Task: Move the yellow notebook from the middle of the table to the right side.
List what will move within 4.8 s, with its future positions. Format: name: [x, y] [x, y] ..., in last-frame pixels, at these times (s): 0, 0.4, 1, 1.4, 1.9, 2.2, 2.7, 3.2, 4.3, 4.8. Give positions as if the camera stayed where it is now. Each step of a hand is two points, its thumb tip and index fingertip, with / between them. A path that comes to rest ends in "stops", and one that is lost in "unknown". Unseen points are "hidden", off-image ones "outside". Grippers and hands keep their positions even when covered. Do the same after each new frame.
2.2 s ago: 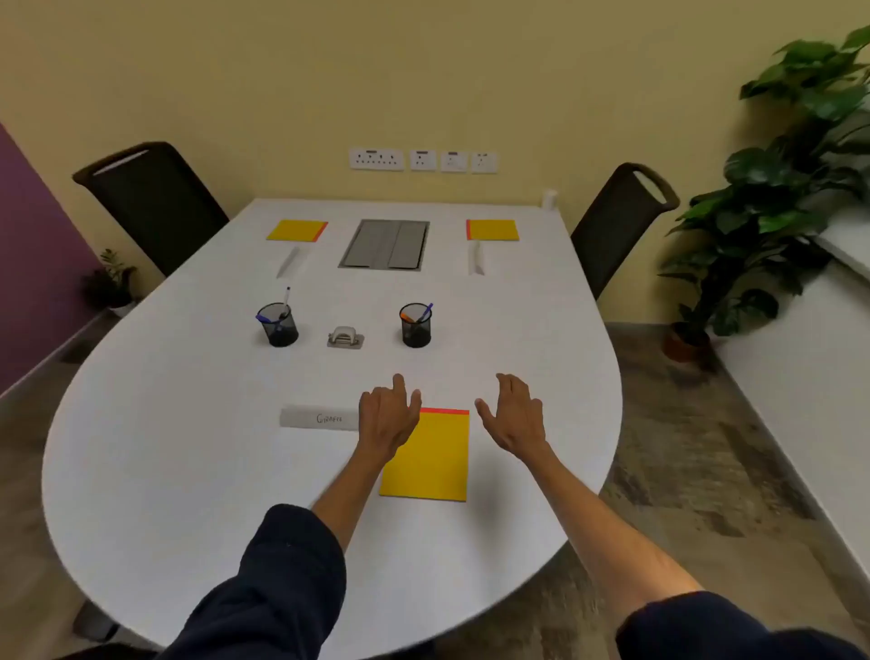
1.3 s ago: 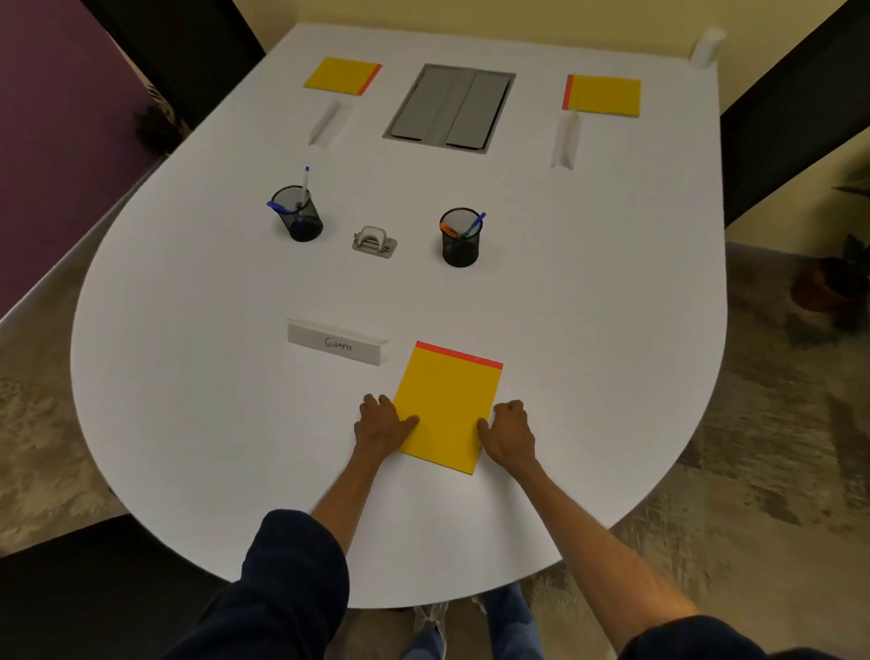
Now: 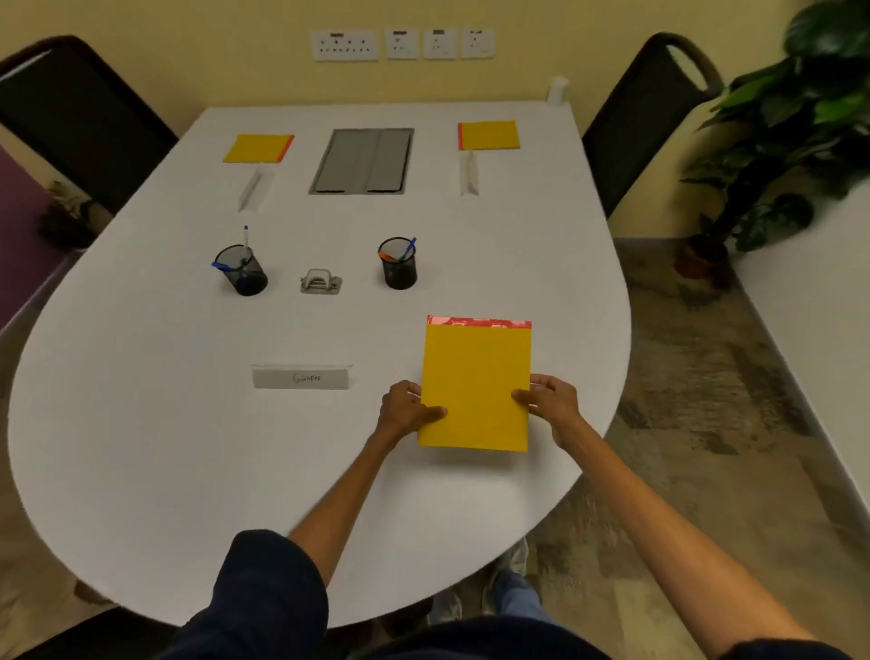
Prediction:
yellow notebook with red binding: [476, 384] [553, 390] [696, 405] [823, 404] outside outside outside [835, 39] [604, 19] [542, 53]
left hand: [446, 411]/[422, 399] [514, 412]/[491, 393] [646, 422]/[622, 395] [771, 420]/[737, 394] [856, 351]/[821, 323] outside/[837, 256] [848, 179]/[816, 168] [813, 54]/[783, 48] [603, 31]/[585, 40] [548, 61]/[531, 76]
right hand: [514, 397]/[521, 385] [595, 412]/[604, 396] [737, 438]/[746, 427] [866, 434]/[869, 422] outside outside outside [851, 52]/[854, 48] [620, 22]/[615, 8] [568, 63]/[544, 33]

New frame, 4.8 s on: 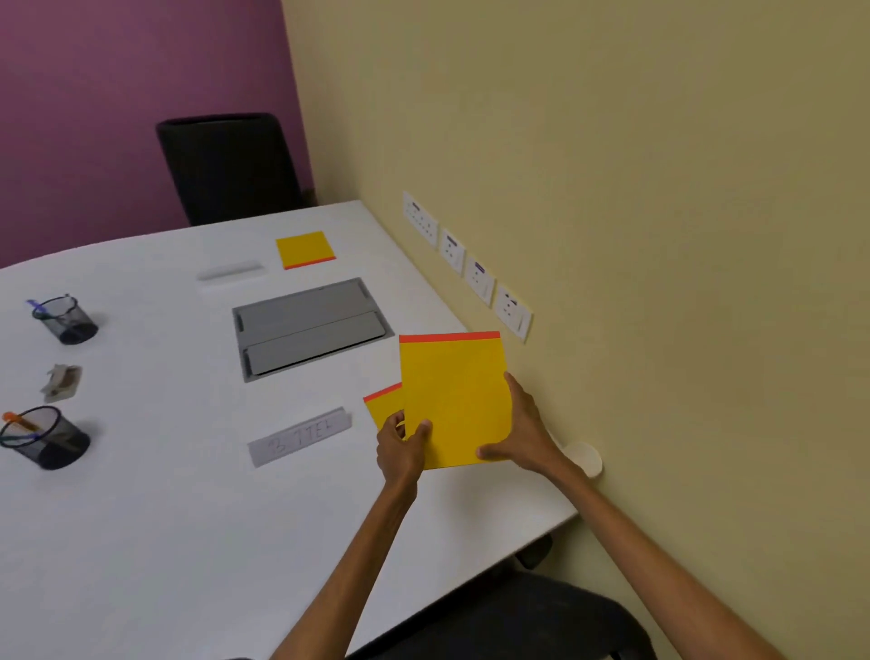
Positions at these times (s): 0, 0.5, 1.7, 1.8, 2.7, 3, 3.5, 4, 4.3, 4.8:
yellow notebook with red binding: [455, 399] [484, 390] [483, 389] [483, 389] [484, 388] [484, 388] [484, 388] [484, 388] [484, 388] hidden
yellow notebook with red binding: [385, 406] [385, 406] [385, 406] [385, 406] [416, 417] [415, 419] [411, 407] [387, 396] [421, 393] [477, 397]
left hand: [424, 419]/[401, 412] [467, 417]/[448, 414] [473, 420]/[442, 408] [473, 422]/[440, 406] [420, 435]/[388, 438] [415, 439]/[386, 447] [398, 418]/[379, 420] [372, 410]/[357, 410] [409, 416]/[390, 413] [461, 423]/[447, 419]
right hand: [472, 453]/[509, 377] [503, 416]/[503, 380] [500, 414]/[497, 390] [500, 414]/[496, 392] [449, 431]/[439, 410] [438, 457]/[430, 425] [439, 437]/[429, 416] [409, 413]/[412, 407] [444, 403]/[457, 384] [494, 408]/[515, 385]

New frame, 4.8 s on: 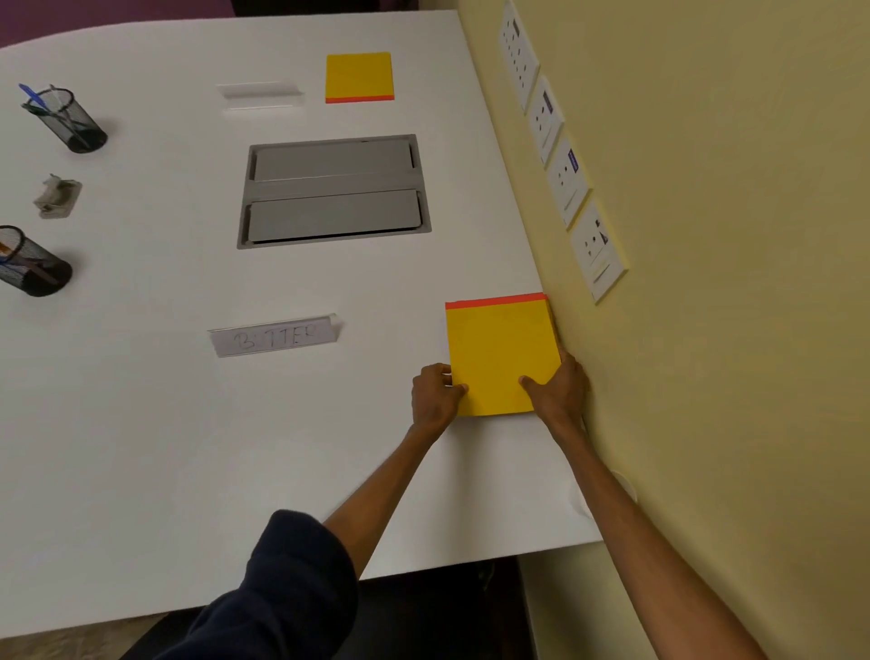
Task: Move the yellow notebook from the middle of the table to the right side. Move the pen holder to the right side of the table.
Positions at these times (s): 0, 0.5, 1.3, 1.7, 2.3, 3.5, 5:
yellow notebook with red binding: [503, 354] [511, 353] [514, 349] [515, 349] [523, 339] stops
left hand: [467, 386]/[452, 372] [472, 387]/[462, 373] [482, 392]/[466, 357] [466, 378]/[459, 353] [428, 361]/[416, 346] outside outside
right hand: [519, 378]/[562, 354] [503, 392]/[532, 359] [514, 389]/[537, 357] [513, 377]/[538, 355] [483, 352]/[499, 332] outside outside

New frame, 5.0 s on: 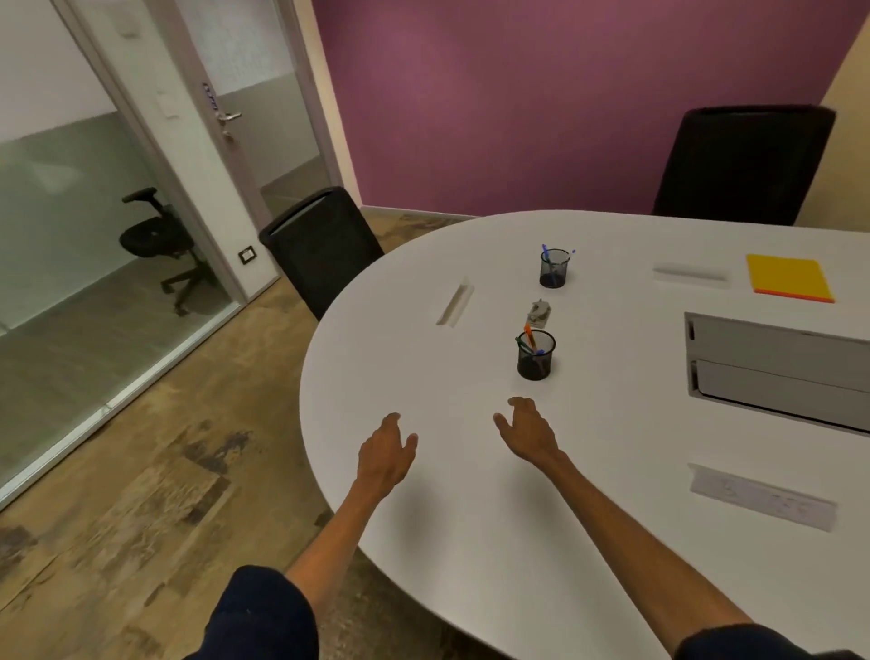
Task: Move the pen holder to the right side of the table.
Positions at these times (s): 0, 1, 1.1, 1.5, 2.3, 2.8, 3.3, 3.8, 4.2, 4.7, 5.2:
black mesh pen holder with orange pen: [534, 355] [534, 355] [534, 355] [536, 354] [560, 370] [670, 482] outside outside outside hidden outside
left hand: [413, 434]/[395, 416] [498, 363]/[501, 341] [504, 363]/[505, 338] [522, 357]/[520, 336] [540, 364]/[547, 346] [635, 463]/[657, 438] outside outside outside unknown
right hand: [498, 415]/[512, 402] [529, 364]/[554, 341] [523, 365]/[553, 340] [520, 360]/[552, 339] [547, 378]/[581, 358] [640, 491]/[713, 479] outside unknown

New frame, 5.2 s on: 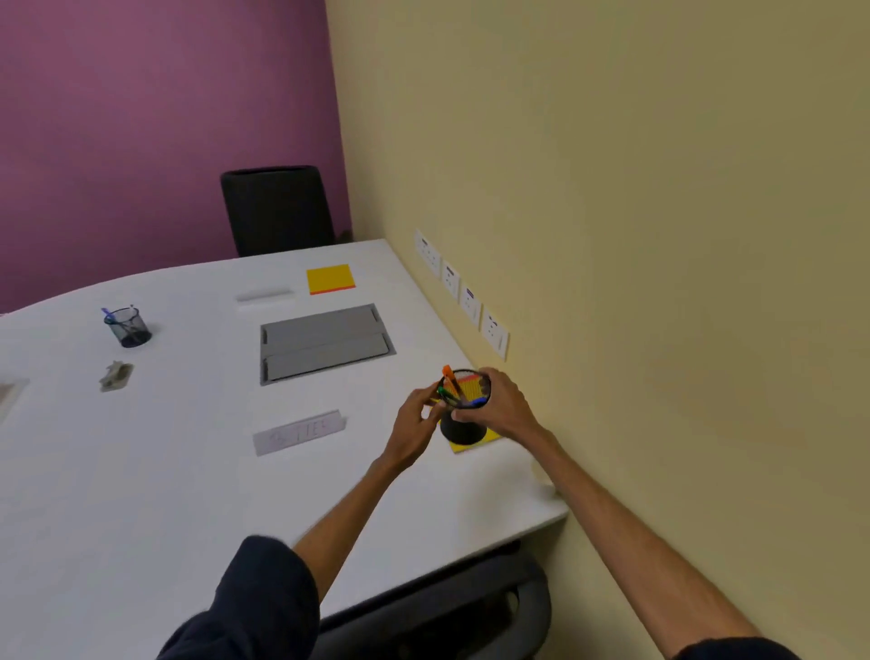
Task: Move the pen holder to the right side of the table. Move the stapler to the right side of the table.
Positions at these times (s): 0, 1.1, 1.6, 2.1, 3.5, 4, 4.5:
black mesh pen holder with orange pen: [464, 406] [432, 362] [428, 348] [425, 333] stops
left hand: [444, 401]/[441, 383] [394, 394]/[374, 383] [403, 403]/[383, 391] [401, 399]/[380, 386] [406, 407]/[387, 404] [373, 409]/[358, 405] [314, 420]/[294, 411]
right hand: [453, 414]/[480, 371] [424, 363]/[441, 338] [419, 349]/[437, 327] [415, 333]/[434, 315] [434, 357]/[436, 347] [405, 369]/[407, 362] [361, 377]/[362, 375]

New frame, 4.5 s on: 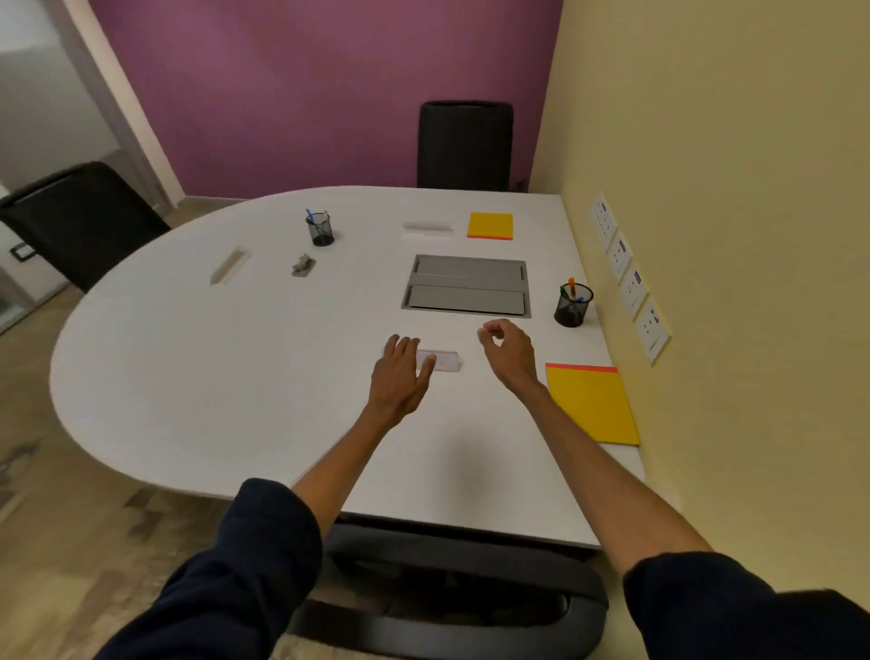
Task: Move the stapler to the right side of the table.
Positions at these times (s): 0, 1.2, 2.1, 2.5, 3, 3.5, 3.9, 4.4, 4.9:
small gray metal stapler: [303, 265] [303, 265] [303, 265] [303, 265] [303, 265] [303, 265] [303, 265] [302, 268] [278, 271]
left hand: [429, 356]/[415, 341] [178, 370]/[168, 345] [93, 344]/[90, 335] [97, 315]/[105, 310] [159, 282]/[172, 282] [207, 274]/[219, 272] [258, 262]/[268, 251] [291, 260]/[308, 253] [268, 270]/[272, 263]
right hand: [484, 332]/[486, 330] [251, 337]/[265, 332] [171, 313]/[189, 314] [170, 288]/[189, 291] [201, 277]/[224, 283] [238, 261]/[258, 270] [280, 256]/[298, 263] [285, 274]/[312, 272] [270, 279]/[287, 272]

